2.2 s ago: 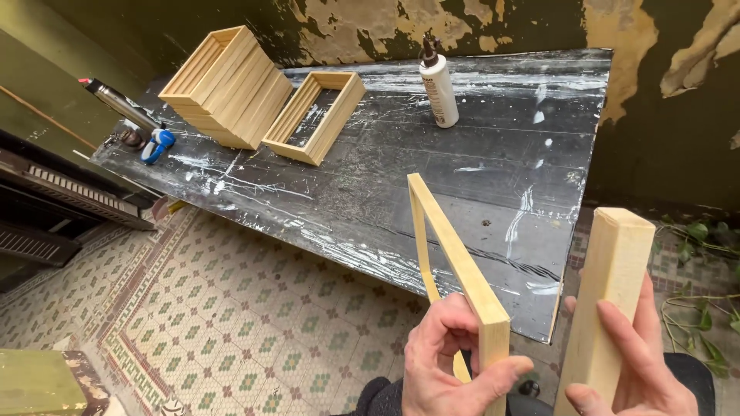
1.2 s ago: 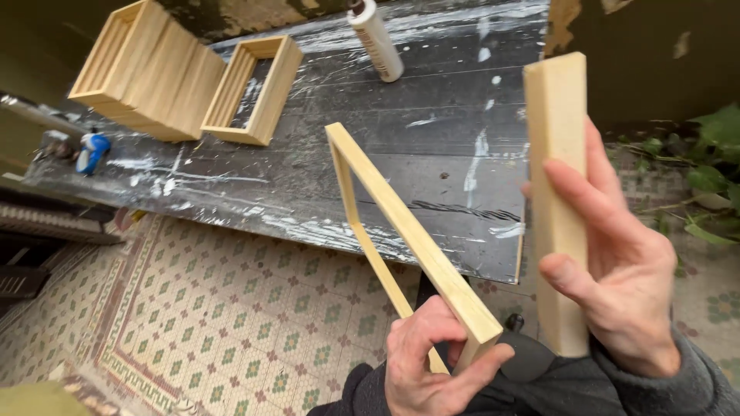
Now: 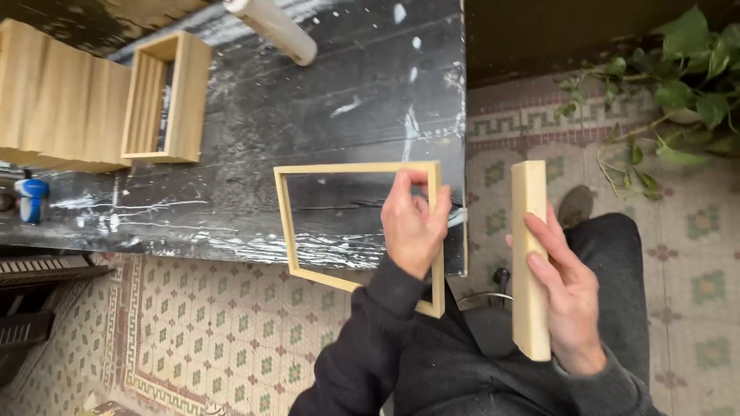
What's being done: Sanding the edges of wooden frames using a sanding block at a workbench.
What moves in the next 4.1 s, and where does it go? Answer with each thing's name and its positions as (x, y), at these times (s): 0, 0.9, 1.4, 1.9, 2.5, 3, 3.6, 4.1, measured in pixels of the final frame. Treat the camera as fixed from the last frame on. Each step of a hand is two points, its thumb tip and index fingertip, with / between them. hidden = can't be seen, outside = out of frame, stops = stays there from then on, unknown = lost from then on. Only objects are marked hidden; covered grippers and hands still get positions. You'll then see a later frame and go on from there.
rectangular wooden frame: (360, 233) (393, 220) (388, 218) (386, 220) (380, 216) (381, 214) (389, 222) (392, 223)
wooden sanding block: (531, 260) (505, 246) (506, 244) (490, 258) (479, 256) (481, 231) (478, 253) (479, 254)
left hand: (447, 189)/(429, 182) (465, 298)/(483, 276) (462, 291)/(465, 264) (454, 292)/(467, 274) (447, 290)/(451, 270) (460, 295)/(464, 234) (460, 308)/(462, 214) (461, 310)/(461, 219)
right hand: (528, 260)/(529, 219) (513, 247)/(522, 209) (508, 246)/(524, 206) (497, 265)/(513, 227) (482, 264)/(497, 227) (483, 235)/(499, 197) (475, 262)/(487, 221) (477, 264)/(487, 226)

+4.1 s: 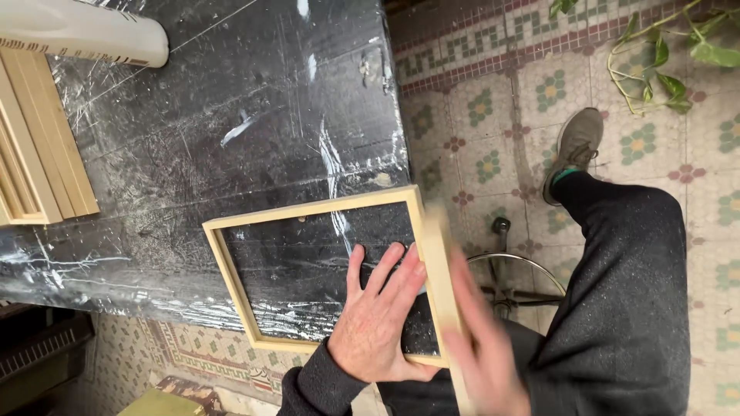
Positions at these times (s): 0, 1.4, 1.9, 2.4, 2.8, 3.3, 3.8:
wooden sanding block: (451, 318) (417, 211) (413, 172) (435, 185) (434, 171) (435, 190) (446, 263)
left hand: (439, 372)/(420, 262) (423, 376)/(395, 267) (422, 376)/(393, 267) (428, 370)/(406, 264) (426, 365)/(416, 257) (431, 366)/(422, 251) (431, 368)/(420, 255)
right hand: (449, 328)/(457, 271) (404, 217)/(427, 148) (408, 193)/(431, 130) (428, 206)/(447, 145) (436, 200)/(448, 138) (439, 202)/(449, 141) (450, 281)/(454, 230)

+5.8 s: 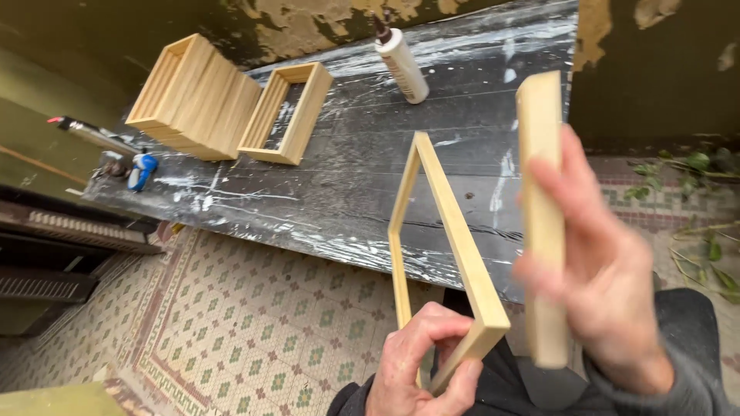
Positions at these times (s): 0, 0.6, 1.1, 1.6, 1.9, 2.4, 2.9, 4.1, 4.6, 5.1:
rectangular wooden frame: (439, 266) (468, 175) (473, 167) (494, 205) (494, 213) (486, 224) (486, 214) (491, 208) stops
wooden sanding block: (543, 220) (570, 258) (621, 265) (583, 301) (564, 308) (546, 322) (542, 309) (552, 255) (557, 228) (558, 222)
left hand: (474, 361)/(471, 328) (481, 333)/(497, 313) (485, 317)/(507, 296) (496, 316)/(523, 297) (497, 316)/(523, 296) (513, 313)/(527, 281) (518, 314)/(531, 269) (519, 325)/(530, 257) (526, 321)/(534, 255) (528, 322)/(536, 257)
right hand: (520, 268)/(534, 165) (521, 354)/(564, 223) (618, 280)/(633, 225) (583, 302)/(618, 266) (562, 309)/(587, 276) (539, 326)/(567, 299) (537, 315)/(562, 281) (546, 261)/(568, 229) (553, 227)/(572, 195) (557, 226)/(576, 192)

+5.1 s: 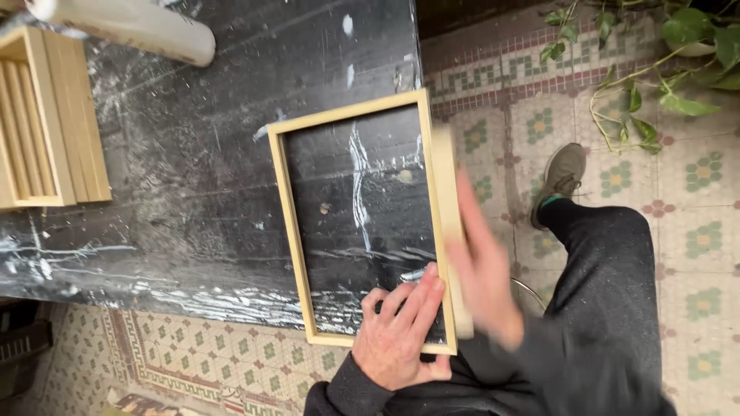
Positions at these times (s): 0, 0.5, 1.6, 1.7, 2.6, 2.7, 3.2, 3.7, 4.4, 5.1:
rectangular wooden frame: (364, 225) (360, 231) (313, 384) (327, 331) (340, 266) (336, 276) (332, 275) (330, 268) (321, 281) (347, 272)
wooden sanding block: (451, 229) (518, 181) (561, 340) (549, 336) (478, 361) (467, 361) (476, 346) (496, 355) (453, 377) (458, 217)
left hand: (448, 358)/(436, 282) (449, 295)/(411, 223) outside outside/(399, 415) (384, 352)/(394, 324) (420, 357)/(417, 318) (450, 364)/(441, 303) (472, 385)/(442, 276) (440, 370)/(428, 281) (451, 354)/(440, 271)
right hand: (451, 233)/(465, 177) (526, 180)/(541, 127) (579, 334)/(584, 267) (568, 341)/(570, 274) (479, 370)/(487, 312) (463, 372)/(475, 315) (473, 348)/(494, 297) (493, 359)/(522, 308) (447, 380)/(472, 322) (449, 192)/(449, 169)

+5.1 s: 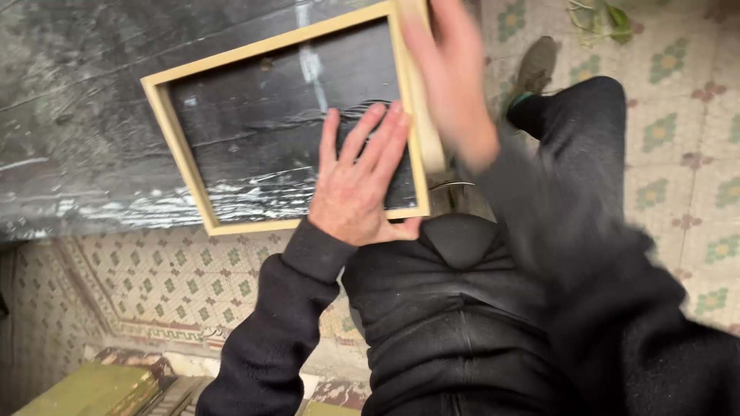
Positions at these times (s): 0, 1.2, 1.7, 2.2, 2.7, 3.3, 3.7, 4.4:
rectangular wooden frame: (295, 129) (268, 139) (281, 137) (281, 138) (279, 136) (299, 122) (301, 116) (292, 132)
wooden sanding block: (421, 64) (414, 228) (413, 205) (395, 153) (420, 106) (399, 65) (401, 47) (425, 207)
left hand: (424, 216)/(402, 115) (423, 247)/(377, 126) (424, 247)/(385, 124) (418, 249)/(383, 127) (416, 226)/(390, 120) (421, 208)/(388, 109) (423, 209)/(387, 105) (416, 215)/(389, 115)
right hand: (406, 24)/(406, 5) (403, 210)/(433, 149) (404, 184)/(429, 119) (381, 161)/(407, 89) (411, 96)/(431, 39) (391, 48)/(394, 13) (403, 79)/(416, 16) (418, 201)/(427, 142)

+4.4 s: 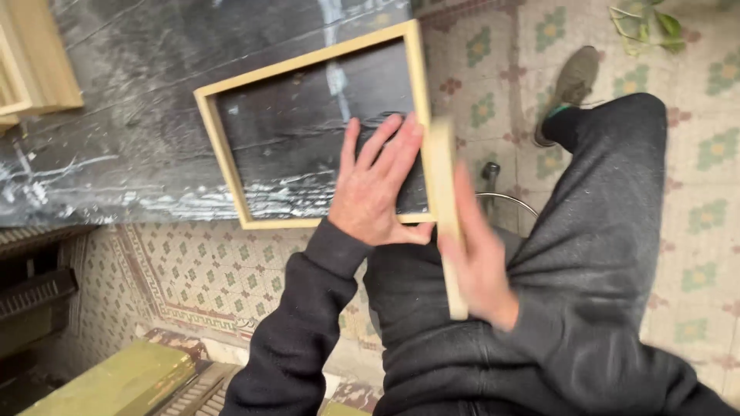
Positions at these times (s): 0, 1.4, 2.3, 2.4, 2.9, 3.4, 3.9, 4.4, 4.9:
rectangular wooden frame: (324, 139) (299, 146) (303, 141) (300, 138) (311, 142) (312, 149) (308, 149) (313, 153) (315, 147)
wooden sanding block: (446, 217) (435, 199) (440, 174) (443, 210) (449, 183) (444, 126) (419, 43) (432, 37) (419, 56)
left hand: (437, 224)/(417, 127) (427, 250)/(395, 130) (427, 251)/(402, 127) (430, 248)/(395, 126) (425, 244)/(408, 125) (421, 242)/(408, 135) (423, 244)/(404, 134) (426, 248)/(407, 140) (429, 249)/(409, 137)
right hand: (439, 211)/(452, 155) (424, 210)/(461, 147) (429, 189)/(467, 131) (431, 215)/(471, 167) (438, 188)/(474, 134) (427, 131)/(465, 67) (414, 70)/outside (420, 56)/outside (413, 71)/outside

